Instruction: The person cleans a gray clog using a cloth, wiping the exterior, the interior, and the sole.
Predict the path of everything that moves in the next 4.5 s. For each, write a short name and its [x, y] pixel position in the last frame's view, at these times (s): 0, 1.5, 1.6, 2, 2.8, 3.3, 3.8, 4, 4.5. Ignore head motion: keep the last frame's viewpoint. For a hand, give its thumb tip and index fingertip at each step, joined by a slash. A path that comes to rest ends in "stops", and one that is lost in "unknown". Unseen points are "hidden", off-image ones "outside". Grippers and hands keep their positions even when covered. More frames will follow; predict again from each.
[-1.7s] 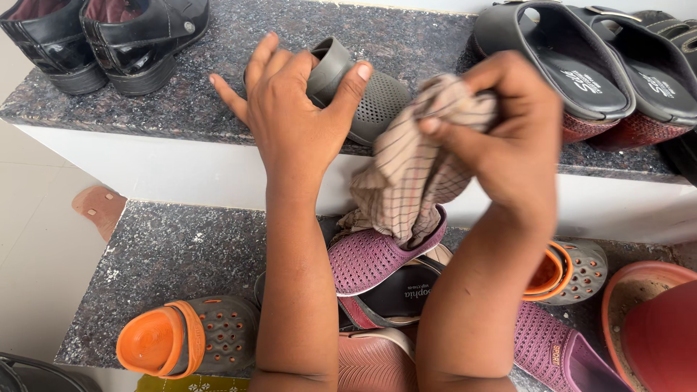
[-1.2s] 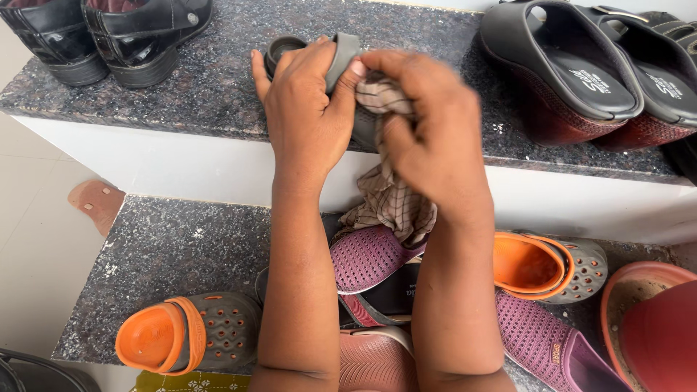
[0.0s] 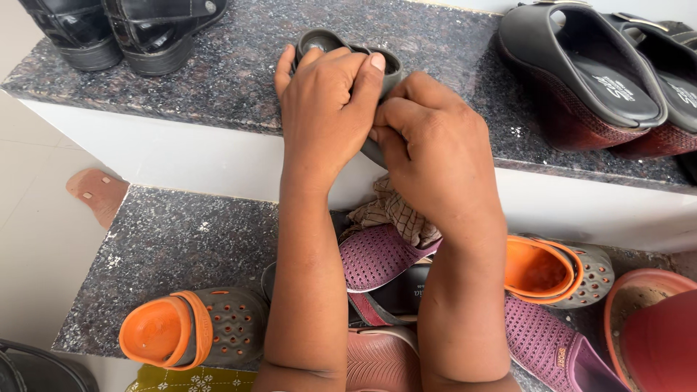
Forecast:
gray perforated clog: [376, 87] [393, 108] [388, 108] [397, 114] [398, 124] [391, 129] [398, 133] [391, 132] [403, 135]
beige checked cloth: [401, 212] [405, 205] [400, 209] [399, 218] [432, 217] [421, 219] [436, 210] [420, 221] [449, 210]
left hand: [374, 61]/[368, 94] [395, 68]/[384, 55] [395, 77]/[385, 59] [395, 76]/[377, 54] [401, 68]/[393, 65] [380, 92]/[380, 69] [385, 100]/[384, 75] [389, 76]/[373, 68] [401, 86]/[397, 76]
right hand: [378, 124]/[380, 121] [395, 135]/[405, 116] [381, 139]/[385, 127] [403, 188]/[397, 175] [464, 173]/[457, 178] [409, 156]/[405, 148] [426, 111]/[423, 98] [412, 143]/[409, 139] [461, 146]/[454, 137]

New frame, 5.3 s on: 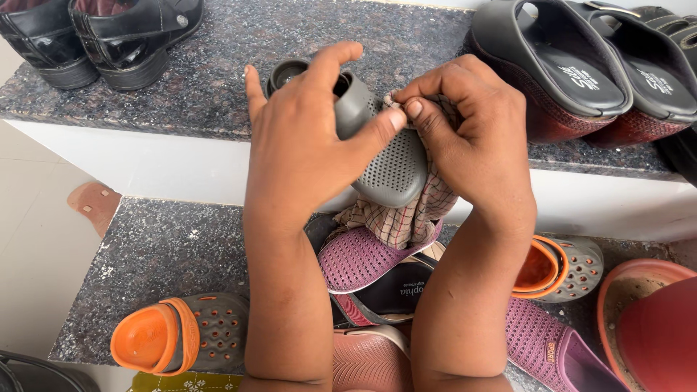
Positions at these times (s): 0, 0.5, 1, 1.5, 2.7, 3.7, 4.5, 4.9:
gray perforated clog: [370, 128] [384, 124] [388, 119] [379, 120] [374, 112] [363, 125] [347, 55] [346, 65]
beige checked cloth: [419, 201] [417, 206] [420, 205] [417, 204] [428, 179] [414, 192] [405, 184] [417, 172]
left hand: [382, 118]/[360, 55] [397, 101]/[383, 37] [395, 93]/[370, 30] [384, 97]/[361, 38] [371, 113]/[369, 96] [343, 121]/[316, 55] [375, 75]/outside [366, 117]/[347, 7]
right hand: [410, 102]/[410, 93] [426, 112]/[424, 97] [420, 125]/[418, 124] [421, 122]/[417, 114] [440, 99]/[438, 90] [397, 101]/[402, 92] [392, 107]/[406, 84] [417, 90]/[426, 74]

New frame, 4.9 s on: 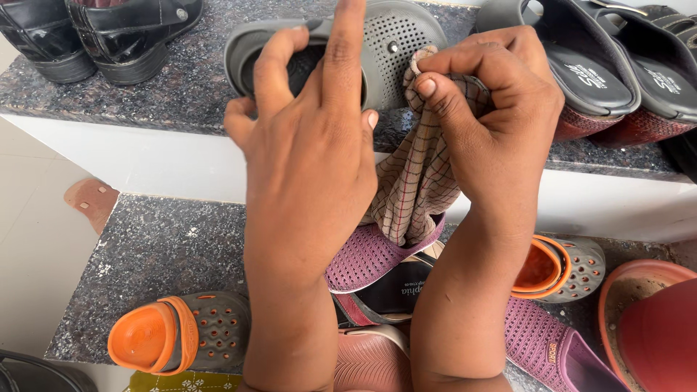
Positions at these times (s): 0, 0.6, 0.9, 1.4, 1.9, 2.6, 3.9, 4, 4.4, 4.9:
gray perforated clog: [348, 57] [354, 74] [351, 83] [372, 114] [374, 113] [361, 84] [357, 71] [363, 71] [326, 69] [317, 66]
beige checked cloth: [419, 169] [407, 174] [426, 161] [419, 171] [417, 176] [404, 185] [427, 172] [483, 134] [367, 148] [364, 157]
left hand: [368, 112]/outside [338, 63]/[304, 13] [328, 70]/[297, 50] [346, 97]/[331, 62] [360, 97]/[355, 62] [326, 59]/[328, 33] [329, 47]/[328, 36] [337, 43]/[335, 34] [304, 77]/[277, 31] [262, 38]/[252, 2]
right hand: [420, 84]/[431, 67] [401, 86]/[410, 60] [453, 60]/[465, 46] [423, 81]/[429, 65] [420, 83]/[425, 53] [398, 114]/[391, 75] [434, 146]/[418, 115] [429, 120]/[431, 86] [333, 182]/[359, 87] [327, 180]/[324, 103]

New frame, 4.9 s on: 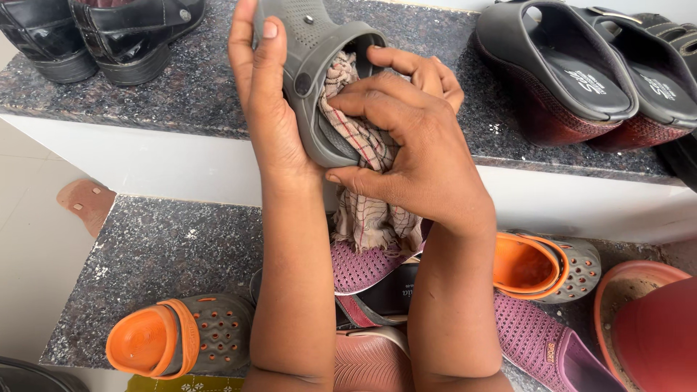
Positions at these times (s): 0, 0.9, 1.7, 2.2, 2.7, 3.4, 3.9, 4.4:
gray perforated clog: [321, 68] [331, 76] [304, 75] [297, 86] [311, 94] [302, 85] [233, 73] [307, 71]
beige checked cloth: [368, 158] [355, 219] [349, 204] [341, 227] [391, 207] [347, 218] [369, 274] [373, 261]
left hand: [268, 39]/[256, 2] [305, 60]/[310, 9] [231, 53]/[305, 29] [236, 64]/[307, 45] [236, 65]/[330, 40] [254, 69]/[245, 11] [140, 64]/outside [220, 44]/[292, 23]
right hand: [331, 181]/[330, 105] [285, 196]/[318, 95] [323, 150]/[322, 127] [329, 152]/[313, 137] [413, 169]/[397, 146] [348, 188]/[332, 145] [375, 234]/[340, 213] [327, 209]/[388, 32]

